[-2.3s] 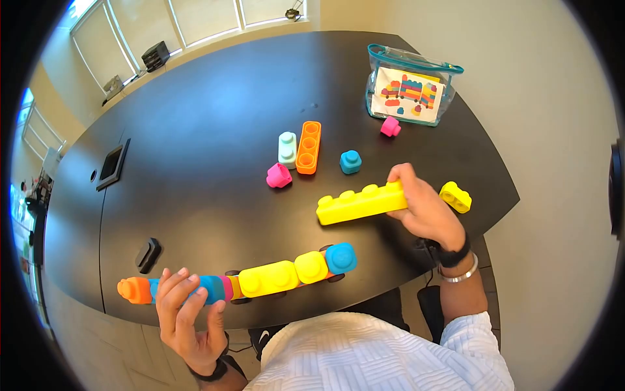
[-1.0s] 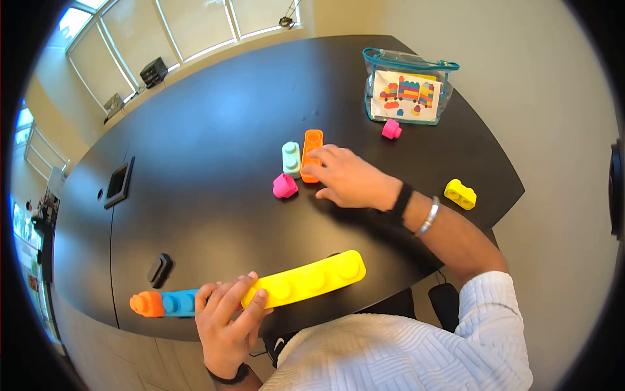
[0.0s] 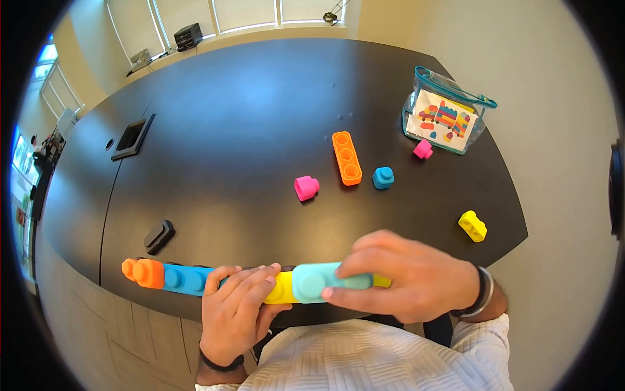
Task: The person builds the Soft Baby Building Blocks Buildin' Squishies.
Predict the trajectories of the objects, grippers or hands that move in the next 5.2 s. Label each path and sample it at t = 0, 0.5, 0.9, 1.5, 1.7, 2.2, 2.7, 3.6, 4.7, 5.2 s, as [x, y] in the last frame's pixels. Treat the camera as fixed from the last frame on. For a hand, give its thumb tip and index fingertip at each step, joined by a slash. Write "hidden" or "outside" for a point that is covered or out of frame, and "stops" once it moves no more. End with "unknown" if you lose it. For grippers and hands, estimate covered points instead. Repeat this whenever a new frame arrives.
toy block train: [244, 286] [245, 286] [245, 285] [242, 285] [245, 287] [243, 286] [248, 284] [217, 204] [231, 156] [229, 153]
long yellow four-stud block: [285, 287] [280, 286] [326, 288] [326, 288] [326, 288] [325, 304] [327, 300] [296, 174] [315, 136] [315, 136]
mint two-stud block: [331, 282] [322, 288] [327, 289] [327, 289] [327, 289] [328, 288] [334, 289] [300, 155] [314, 117] [314, 117]
pink single-stud block: [306, 188] [306, 188] [306, 188] [325, 199] [398, 255] [384, 292] [386, 291] [338, 163] [354, 126] [354, 126]
orange three-stud block: [347, 158] [347, 158] [347, 158] [347, 158] [347, 158] [347, 158] [347, 158] hidden [363, 161] [395, 159]
blue single-stud block: [383, 178] [383, 178] [383, 178] [383, 178] [383, 178] [383, 178] [383, 178] [383, 178] hidden [398, 188]
left hand: [290, 299]/[277, 280] [289, 297]/[272, 274] [288, 300]/[276, 277] [287, 302]/[285, 282] [283, 300]/[307, 287] [283, 294]/[306, 274] [240, 298]/[215, 272] [186, 239]/[157, 224] [199, 195]/[175, 177] [200, 200]/[176, 170]
right hand: [362, 296]/[325, 290] [354, 307]/[326, 301] [343, 244]/[321, 231] [327, 212]/[321, 189] [402, 268]/[399, 250] [374, 303]/[368, 277] [367, 299]/[373, 275] [332, 191]/[337, 135] [361, 175]/[361, 137] [392, 173]/[399, 154]

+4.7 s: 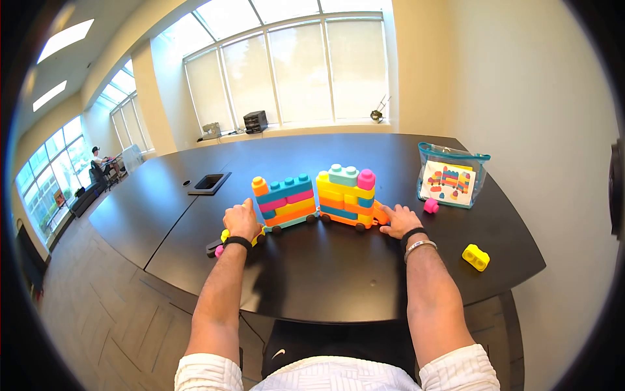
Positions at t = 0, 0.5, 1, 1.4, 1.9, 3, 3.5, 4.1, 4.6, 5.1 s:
orange three-stud block: [381, 213] [400, 206] [355, 234] [274, 257] stops
blue single-stud block: hidden [407, 232] [365, 272] [418, 236] [393, 244] [313, 280] [310, 284] [310, 284] hidden hidden
yellow two-stud block: [476, 257] [476, 257] [476, 257] [476, 257] [476, 257] [465, 255] [432, 222] [417, 223] [339, 311] [351, 297]
pink single-stud block: [431, 206] [431, 206] [431, 206] [431, 206] [431, 206] [431, 206] [429, 204] [411, 198] [331, 281] [333, 293]
left hand: [261, 224]/[247, 206] [260, 228]/[249, 203] [353, 232]/[341, 208] [277, 263]/[269, 243] [380, 264]/[369, 222] [312, 290]/[307, 265] [304, 291]/[301, 264] [311, 301]/[312, 273] [329, 297]/[333, 264] [341, 313]/[340, 281]
right hand: [381, 226]/[382, 199] [400, 219]/[408, 207] [349, 272]/[354, 251] [401, 239]/[408, 232] [392, 249]/[395, 212] [470, 254]/[464, 241] [432, 215]/[425, 189] [415, 211]/[408, 195] [345, 303]/[331, 292] [359, 278]/[364, 277]

